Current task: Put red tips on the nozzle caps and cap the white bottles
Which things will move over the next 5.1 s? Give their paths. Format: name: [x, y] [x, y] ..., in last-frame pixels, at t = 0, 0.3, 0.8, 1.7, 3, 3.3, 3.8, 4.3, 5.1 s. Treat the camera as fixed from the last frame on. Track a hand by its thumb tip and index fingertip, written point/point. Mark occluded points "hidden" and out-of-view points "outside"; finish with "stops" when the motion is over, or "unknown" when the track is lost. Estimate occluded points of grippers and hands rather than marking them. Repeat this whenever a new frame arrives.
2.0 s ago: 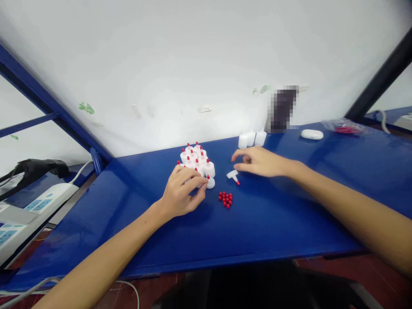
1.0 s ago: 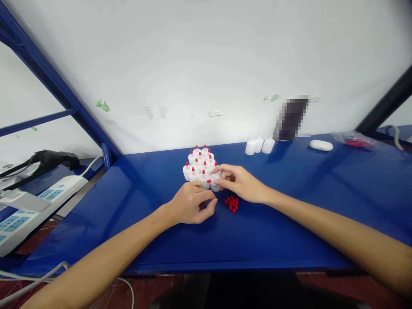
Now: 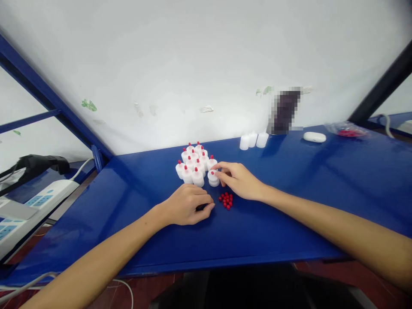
white nozzle cap: [245, 138] [245, 138] [246, 139] [236, 148] [241, 170] [240, 170] [229, 195] [229, 184] [236, 156]
small red tip: hidden hidden hidden hidden [220, 198] [222, 197] [226, 203] [228, 181] [231, 155]
left hand: [213, 205]/[211, 209] [212, 204]/[210, 208] [214, 203]/[222, 198] [216, 208]/[203, 216] [218, 201]/[222, 200] [221, 197]/[219, 193] [223, 207]/[222, 202] [220, 211]/[220, 202] [217, 217]/[214, 215]
right hand: [215, 173]/[209, 173] [215, 173]/[216, 182] [241, 149]/[241, 137] [230, 151]/[229, 147] [233, 161]/[228, 167] [229, 174]/[229, 167] [226, 212]/[217, 191] [226, 194]/[223, 184] [233, 160]/[230, 156]

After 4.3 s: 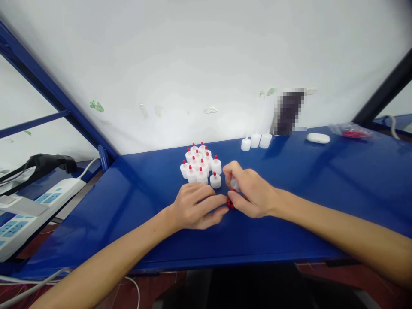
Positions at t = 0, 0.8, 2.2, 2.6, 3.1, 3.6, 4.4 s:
white nozzle cap: [234, 184] [241, 157] [214, 175] stops
white nozzle cap: [246, 142] hidden [246, 146] [246, 140] [241, 154] [239, 158] [231, 190]
small red tip: [233, 180] [235, 155] [214, 169] stops
left hand: [225, 210]/[225, 201] [222, 216]/[219, 214] [221, 204]/[228, 199] [221, 202]/[224, 201] [222, 204]/[224, 202] [220, 200]/[222, 198] [217, 195]/[219, 194]
right hand: [231, 193]/[229, 183] [237, 160]/[234, 156] [244, 148]/[246, 142] [241, 140]/[244, 141] [236, 152]/[242, 158] [229, 162]/[232, 161] [226, 204]/[224, 196]

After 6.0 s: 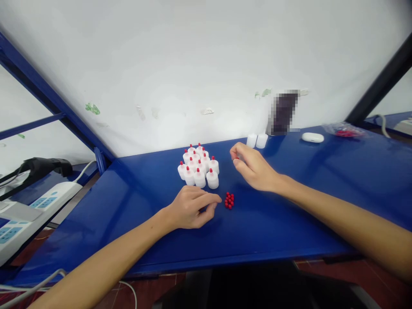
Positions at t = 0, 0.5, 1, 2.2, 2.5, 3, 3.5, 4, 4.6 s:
white nozzle cap: [238, 158] [243, 154] [226, 176] [221, 177] stops
white nozzle cap: [242, 151] [242, 151] [242, 151] [237, 155] [225, 176] [222, 188] [221, 192] [223, 192] [219, 190]
left hand: [214, 201]/[222, 203] [216, 202]/[222, 202] [220, 209]/[228, 206] [220, 211]/[218, 208] [219, 200]/[214, 197] [219, 201]/[213, 196] [218, 200]/[209, 195] [217, 198]/[214, 196] [209, 195]/[212, 199]
right hand: [235, 161]/[236, 163] [239, 148]/[240, 151] [223, 175]/[223, 175] [234, 158]/[236, 155] [225, 186]/[221, 174] [223, 197]/[217, 187] [220, 199]/[216, 192] [217, 195]/[216, 192] [220, 192]/[215, 195]

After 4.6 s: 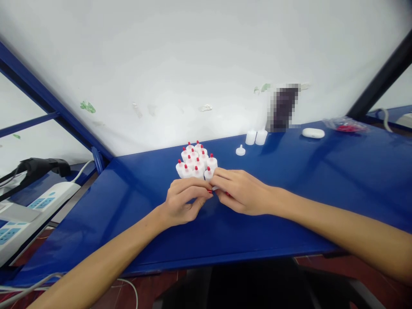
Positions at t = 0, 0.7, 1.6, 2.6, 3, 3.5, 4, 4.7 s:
white nozzle cap: [217, 188] [222, 190] hidden [219, 172] stops
white nozzle cap: [240, 151] [240, 151] [240, 151] [239, 152] [238, 153] [224, 171] [217, 184] [224, 186]
small red tip: [210, 191] [215, 194] hidden [218, 166] stops
left hand: [207, 193]/[210, 198] [213, 200]/[214, 199] [204, 197]/[214, 199] [212, 198]/[223, 188] [215, 200]/[227, 191] [214, 194]/[214, 192] [209, 191]/[209, 187] [212, 195]/[219, 186]
right hand: [218, 191]/[213, 193] [214, 208]/[211, 194] [241, 151]/[247, 157] [237, 148]/[240, 151] [235, 157]/[239, 152] [222, 175]/[226, 173] [217, 188]/[212, 189] [213, 200]/[220, 194]

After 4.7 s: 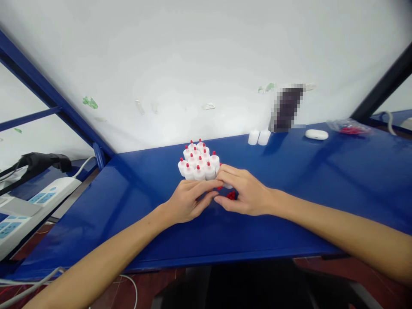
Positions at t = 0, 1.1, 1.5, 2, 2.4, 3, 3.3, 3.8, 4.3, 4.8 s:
white nozzle cap: [227, 185] [253, 151] [220, 160] [221, 166] stops
white nozzle cap: [265, 134] [265, 134] [265, 134] [265, 134] [265, 134] [253, 145] [241, 147] [238, 169] [226, 169] [227, 170]
stack of white nozzle caps: [263, 140] [263, 140] [263, 140] [263, 140] [263, 140] [251, 153] [239, 159] stops
small red tip: [220, 188] [221, 161] [221, 153] [220, 159] stops
left hand: [215, 194]/[222, 185] [213, 197]/[223, 198] [217, 200]/[224, 199] [215, 199]/[223, 199] [215, 198]/[222, 198] [215, 198]/[223, 197] [217, 202]/[228, 197] [220, 204]/[224, 200] [221, 202]/[226, 196] [220, 202]/[222, 202]
right hand: [216, 198]/[223, 193] [249, 140]/[253, 152] [219, 157]/[216, 158] [218, 164]/[217, 162] [263, 133]/[262, 123] [247, 150]/[251, 145] [233, 151]/[238, 147] [228, 175]/[238, 177] [223, 175]/[215, 170] [223, 176]/[215, 173]

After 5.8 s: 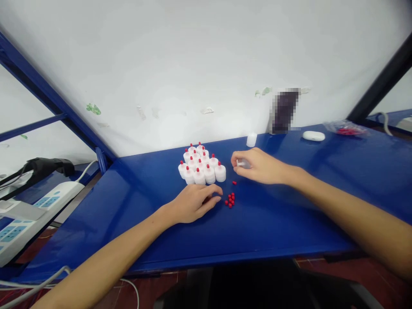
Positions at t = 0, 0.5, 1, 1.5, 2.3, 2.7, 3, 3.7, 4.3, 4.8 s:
white nozzle cap: [242, 164] [236, 179] [235, 175] [229, 171] [230, 168] [231, 165] [231, 164] [238, 162] stops
small red tip: [234, 183] [222, 188] [213, 183] [215, 188] [217, 185] [222, 179] [230, 166] [232, 162] [228, 165] hidden
left hand: [219, 199]/[221, 197] [215, 192]/[222, 175] [212, 189]/[217, 182] [214, 193]/[216, 190] [218, 187]/[217, 186] [214, 193]/[221, 174] [212, 194]/[221, 192] [213, 196]/[222, 197] stops
right hand: [239, 169]/[237, 170] [226, 187]/[229, 187] [227, 178]/[223, 176] [230, 180]/[219, 176] [221, 192]/[221, 190] [218, 184]/[220, 183] [226, 169]/[223, 169] [230, 164]/[224, 155] [227, 169]/[220, 152] [231, 161]/[230, 162]

